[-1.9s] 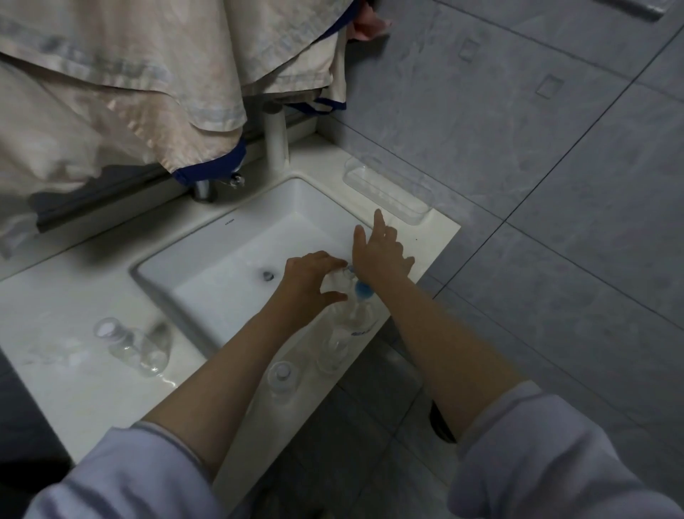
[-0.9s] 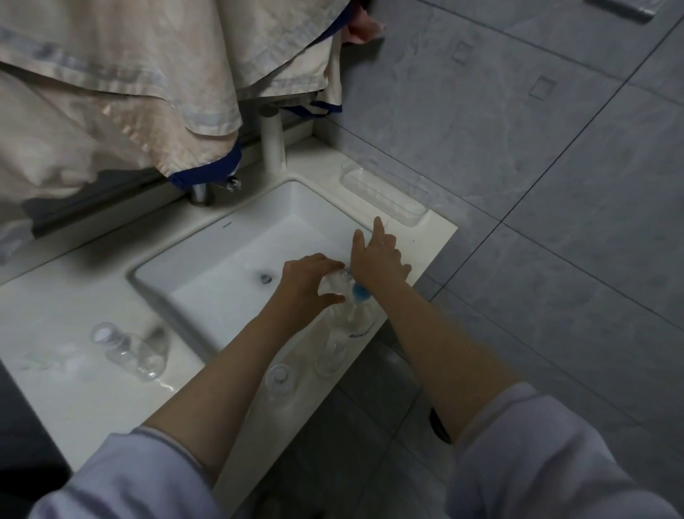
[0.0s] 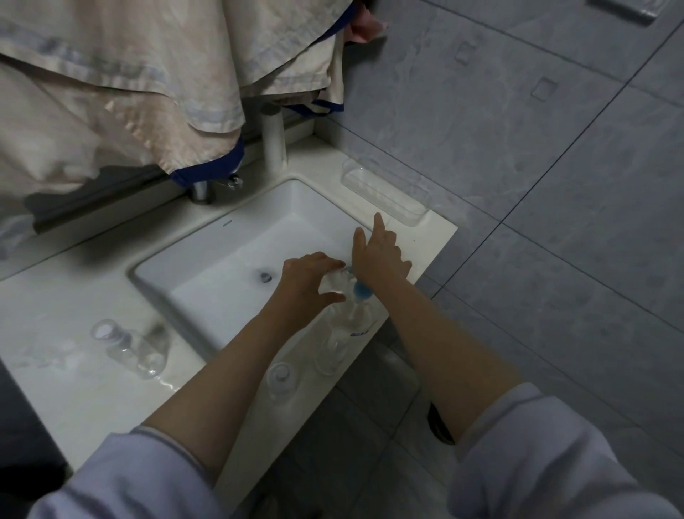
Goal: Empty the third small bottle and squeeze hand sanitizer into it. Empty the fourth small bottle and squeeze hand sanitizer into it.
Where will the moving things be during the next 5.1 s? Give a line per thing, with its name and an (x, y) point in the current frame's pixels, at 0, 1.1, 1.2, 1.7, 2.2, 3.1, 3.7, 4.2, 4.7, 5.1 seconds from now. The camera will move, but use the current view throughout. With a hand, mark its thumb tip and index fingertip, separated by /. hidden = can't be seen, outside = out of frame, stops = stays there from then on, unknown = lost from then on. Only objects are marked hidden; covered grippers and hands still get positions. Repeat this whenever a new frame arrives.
small clear plastic bottle: (333, 285) (334, 282) (335, 282) (334, 282) (335, 281) (327, 274) (280, 290) (200, 361) (158, 419) (158, 424)
left hand: (348, 288)/(342, 261) (350, 284)/(342, 258) (352, 281)/(342, 259) (345, 292)/(342, 263) (349, 277)/(339, 257) (342, 284)/(332, 256) (301, 293)/(287, 257) (223, 359)/(205, 324) (173, 412)/(154, 396) (187, 424)/(151, 407)
right hand: (360, 230)/(379, 217) (360, 229)/(380, 216) (360, 231)/(380, 217) (359, 231)/(379, 219) (359, 229)/(379, 217) (359, 227)/(376, 227) (321, 227)/(337, 203) (252, 277)/(259, 245) (186, 323)/(190, 290) (156, 324)/(156, 290)

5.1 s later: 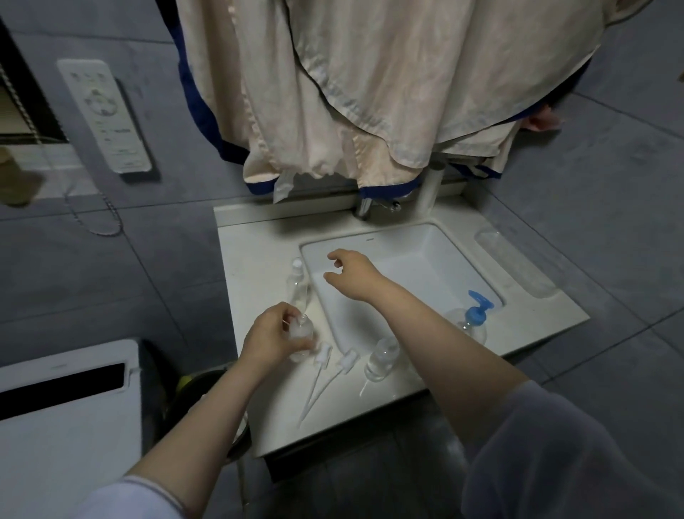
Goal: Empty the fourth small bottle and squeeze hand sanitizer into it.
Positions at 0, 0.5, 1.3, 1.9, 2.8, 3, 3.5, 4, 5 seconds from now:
small clear plastic bottle: (298, 290) (295, 294) (327, 243) (397, 253) (426, 267) (421, 268) (374, 245) (352, 235) (352, 270)
white pump cap with tube: (297, 266) (299, 265) (350, 217) (433, 240) (467, 259) (477, 254) (506, 243) (410, 296) hidden
left hand: (316, 346)/(301, 323) (302, 300)/(283, 273) (340, 248)/(329, 234) (405, 262)/(405, 240) (430, 280)/(434, 258) (423, 280)/(429, 262) (383, 258)/(369, 243) (366, 241)/(348, 230) (363, 278)/(348, 262)
right hand: (326, 272)/(330, 254) (292, 274)/(296, 253) (334, 228)/(348, 220) (421, 245)/(423, 233) (455, 262)/(452, 256) (464, 263)/(458, 249) (491, 246)/(493, 237) (402, 301)/(400, 289) (378, 417)/(366, 411)

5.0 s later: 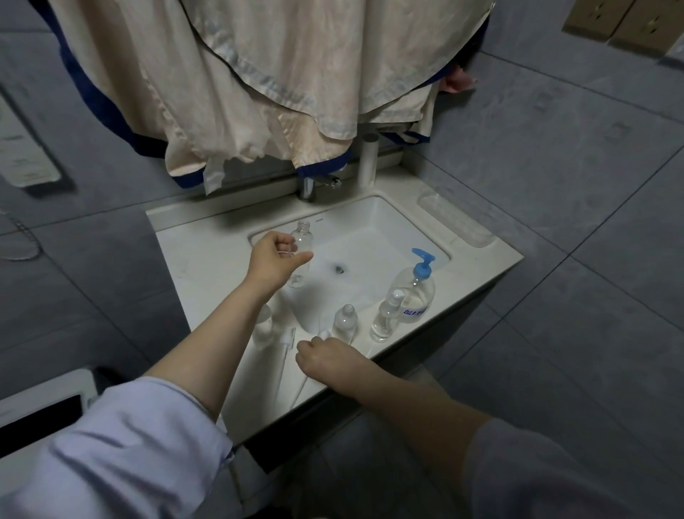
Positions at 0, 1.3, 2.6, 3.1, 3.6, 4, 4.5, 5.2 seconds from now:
small clear plastic bottle: (300, 248) (303, 243) (392, 254) stops
left hand: (311, 253)/(294, 241) (314, 250)/(298, 236) (395, 263)/(389, 249) (396, 262)/(396, 245) (398, 263)/(395, 246) (400, 256)/(397, 242) stops
right hand: (347, 381)/(335, 378) (317, 327)/(303, 326) (426, 243)/(430, 247) (426, 258)/(427, 257) (427, 242)/(426, 252) (433, 238)/(431, 249) (432, 235)/(435, 243) (431, 234)/(440, 237)

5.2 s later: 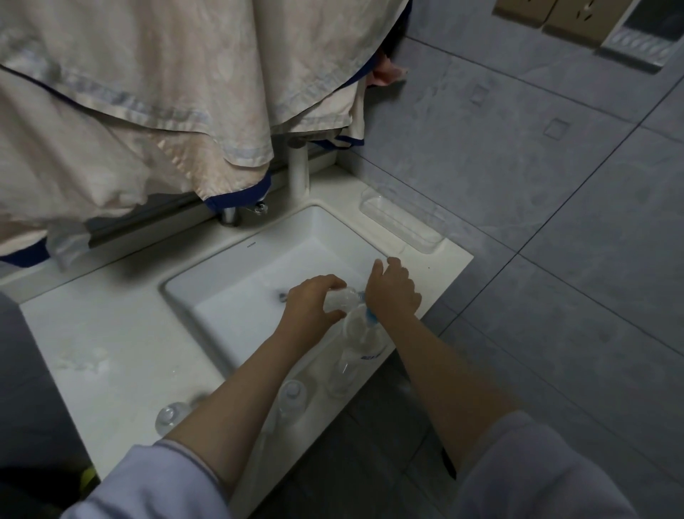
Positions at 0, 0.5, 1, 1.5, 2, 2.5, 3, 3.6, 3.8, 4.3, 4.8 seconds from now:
right hand: (379, 263)/(390, 261) (378, 261)/(393, 256) (376, 260)/(393, 252) (376, 258)/(391, 252) (376, 257)/(392, 251) (377, 254)/(395, 246) (376, 254)/(395, 248) (373, 258)/(394, 249) (372, 256)/(393, 247) stops

